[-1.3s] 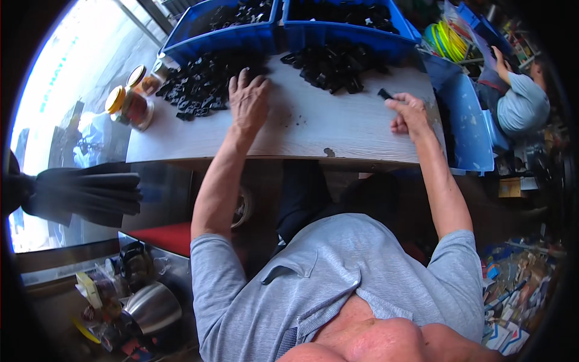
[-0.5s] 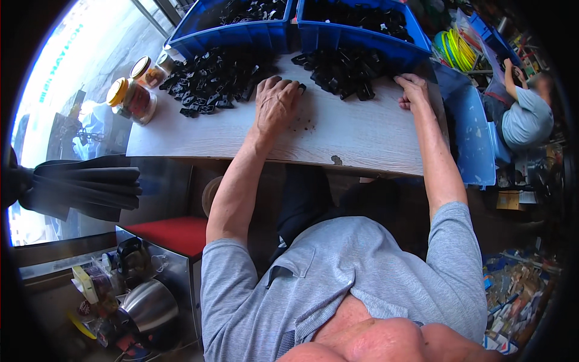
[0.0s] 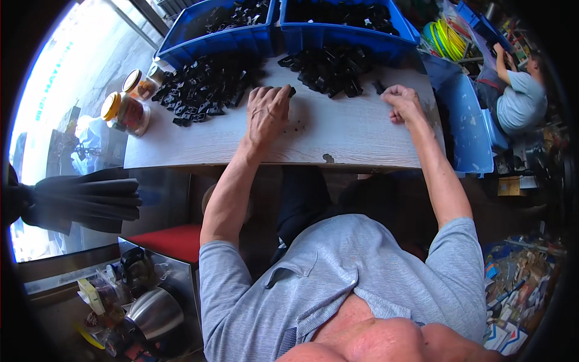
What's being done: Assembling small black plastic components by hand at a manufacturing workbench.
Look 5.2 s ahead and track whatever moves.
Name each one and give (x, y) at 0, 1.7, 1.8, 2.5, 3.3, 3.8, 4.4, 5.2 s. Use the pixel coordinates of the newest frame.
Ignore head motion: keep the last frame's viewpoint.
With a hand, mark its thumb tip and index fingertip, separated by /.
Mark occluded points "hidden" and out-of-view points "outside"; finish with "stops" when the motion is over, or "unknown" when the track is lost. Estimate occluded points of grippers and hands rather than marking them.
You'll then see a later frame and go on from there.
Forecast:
small black plastic part: (291, 91) (373, 115) (372, 113) hidden hidden hidden hidden hidden
small black plastic part: (378, 87) (377, 114) (375, 114) hidden hidden hidden hidden hidden
small black plastic part: hidden hidden hidden (279, 93) (331, 96) (343, 105) (340, 111) (338, 108)
small black plastic part: hidden hidden hidden hidden (361, 95) (350, 106) (343, 112) (342, 110)
left hand: (286, 99)/(289, 87) (356, 124)/(372, 109) (357, 124)/(371, 109) (269, 98)/(276, 90) (332, 102)/(329, 91) (336, 110)/(343, 97) (330, 115)/(339, 104) (276, 109)/(286, 89)
right hand: (382, 93)/(384, 94) (372, 122)/(369, 113) (372, 121)/(369, 113) (413, 92)/(414, 94) (362, 97)/(362, 100) (347, 112)/(348, 105) (343, 119)/(340, 109) (345, 116)/(348, 107)

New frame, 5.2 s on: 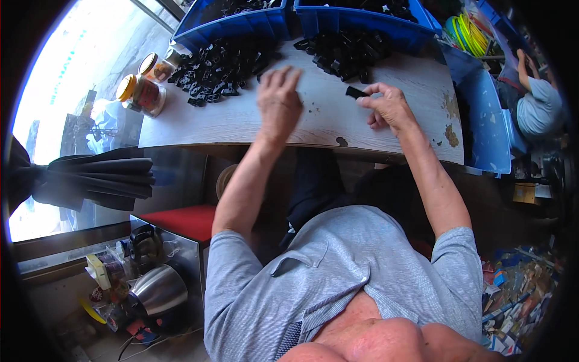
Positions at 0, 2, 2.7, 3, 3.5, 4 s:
small black plastic part: (357, 93) (450, 81) stops
small black plastic part: (261, 78) (313, 89) (294, 96) (294, 96) (313, 95) (326, 83)
small black plastic part: hidden (371, 88) (365, 102) (352, 97) (346, 91) (341, 87)
left hand: (291, 91)/(301, 71) (314, 94)/(320, 79) (356, 102)/(360, 92) (340, 97)/(337, 83) (308, 106)/(308, 92) (323, 91)/(321, 77)
right hand: (362, 101)/(365, 93) (376, 89)/(377, 97) (364, 96)/(371, 108) (364, 91)/(368, 100) (346, 102)/(357, 93) (337, 97)/(350, 90)

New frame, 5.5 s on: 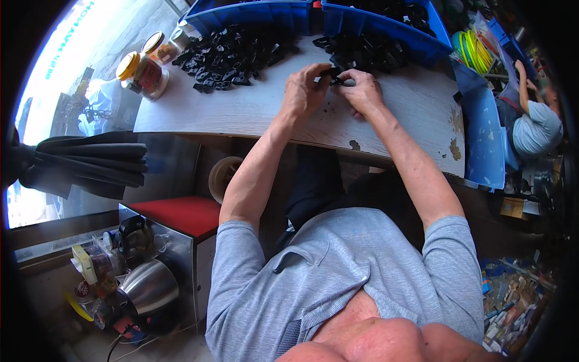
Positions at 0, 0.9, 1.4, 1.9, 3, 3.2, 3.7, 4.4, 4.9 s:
small black plastic part: (329, 74) (342, 92) (344, 91) (408, 84) hidden hidden hidden hidden hidden
small black plastic part: (340, 81) (346, 92) (346, 91) (407, 84) hidden hidden hidden hidden hidden
small black plastic part: hidden hidden hidden hidden (247, 94) (302, 84) (349, 91) (344, 100) (348, 102)
small black plastic part: hidden hidden hidden hidden (366, 80) (362, 84) (356, 96) (348, 100) (351, 103)
left hand: (325, 76)/(326, 65) (330, 96)/(343, 86) (329, 101)/(338, 85) (209, 88)/(205, 85) (246, 99)/(242, 93) (299, 89)/(297, 81) (341, 97)/(347, 84) (332, 108)/(344, 96) (334, 115)/(348, 98)
right hand: (334, 88)/(339, 80) (344, 98)/(342, 88) (343, 97)/(344, 88) (407, 91)/(409, 90) (367, 85)/(372, 86) (363, 90)/(366, 91) (348, 100)/(351, 99) (346, 111)/(344, 102) (346, 111)/(344, 100)

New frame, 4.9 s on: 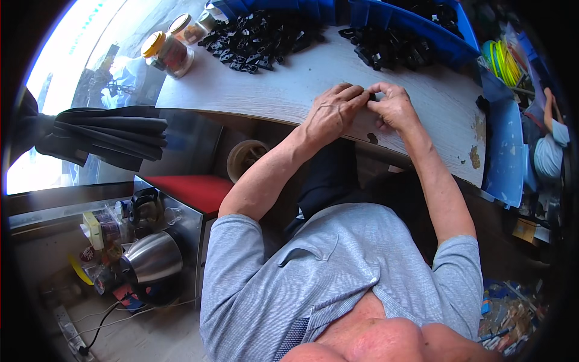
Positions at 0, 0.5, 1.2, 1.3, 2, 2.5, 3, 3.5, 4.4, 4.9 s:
small black plastic part: (371, 96) (416, 84) hidden hidden hidden hidden hidden hidden hidden hidden
small black plastic part: (373, 96) (420, 88) (475, 99) stops
small black plastic part: hidden (264, 65) (326, 80) (328, 78) (372, 84) (376, 85) (405, 99) (401, 101) hidden hidden
small black plastic part: hidden hidden hidden hidden (405, 93) (399, 88) (409, 99) (404, 101) (449, 111) (473, 118)
left hand: (356, 107)/(370, 91) (254, 81)/(258, 60) (315, 89)/(323, 75) (318, 88)/(326, 74) (366, 92)/(366, 77) (373, 91)/(376, 77) (394, 102)/(407, 92) (383, 114)/(404, 95) (276, 80)/(283, 63) (288, 75)/(296, 63)
right hand: (368, 104)/(367, 94) (415, 91)/(421, 89) (419, 61)/(426, 65) (415, 59)/(423, 63) (404, 100)/(412, 105) (402, 98)/(408, 90) (403, 105)/(400, 94) (401, 109)/(399, 98) (473, 102)/(475, 103) (416, 83)/(422, 76)

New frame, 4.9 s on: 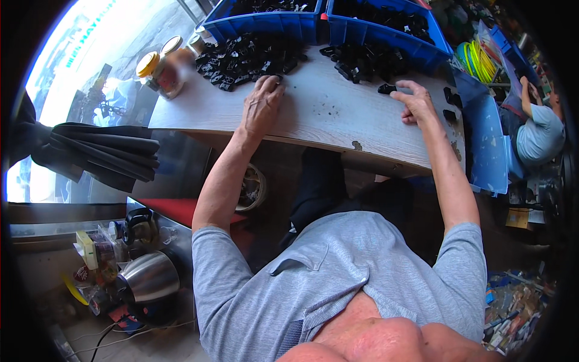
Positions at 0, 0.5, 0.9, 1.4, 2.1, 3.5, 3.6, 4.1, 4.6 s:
small black plastic part: (279, 80) (302, 101) (312, 104) (299, 108) (302, 98) (361, 96) (361, 94) (360, 105) (359, 108)
small black plastic part: hidden hidden (385, 86) (388, 93) (389, 96) (367, 95) (367, 94) (363, 103) (362, 107)
left hand: (275, 93)/(283, 82) (293, 92)/(296, 83) (309, 112)/(313, 98) (295, 117)/(293, 101) (291, 105)/(300, 92) (358, 101)/(359, 96) (359, 101)/(360, 96) (350, 110)/(358, 100) (346, 122)/(360, 104)
right hand: (395, 92)/(400, 85) (390, 89)/(395, 87) (384, 88)/(390, 89) (388, 92)/(392, 96) (389, 97)/(393, 100) (366, 102)/(367, 105) (366, 102)/(366, 105) (363, 112)/(361, 100) (361, 113)/(358, 104)

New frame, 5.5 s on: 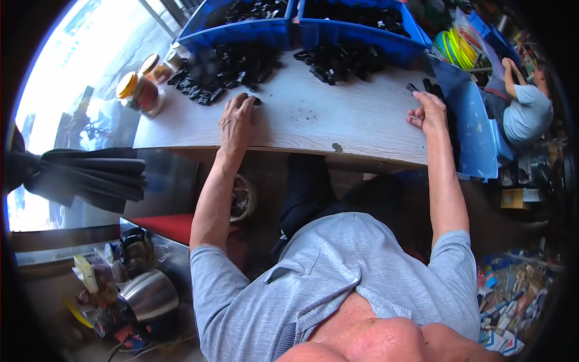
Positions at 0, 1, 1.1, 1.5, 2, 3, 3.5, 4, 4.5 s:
small black plastic part: (256, 100) (283, 92) (283, 92) (278, 88) (330, 100) (354, 108) (352, 104) hidden hidden
small black plastic part: hidden hidden hidden (368, 89) (349, 105) (357, 108) (355, 105) hidden hidden
left hand: (247, 110)/(251, 96) (277, 98)/(277, 92) (276, 97)/(276, 93) (277, 95)/(275, 85) (320, 105)/(327, 95) (340, 113)/(354, 101) (285, 100)/(298, 81) (264, 104)/(272, 89) (268, 101)/(275, 87)
right hand: (412, 92)/(415, 92) (363, 76)/(367, 78) (365, 79)/(368, 82) (369, 93)/(375, 90) (353, 111)/(355, 103) (354, 114)/(352, 104) (357, 112)/(360, 104) (418, 89)/(422, 91) (368, 85)/(376, 78)

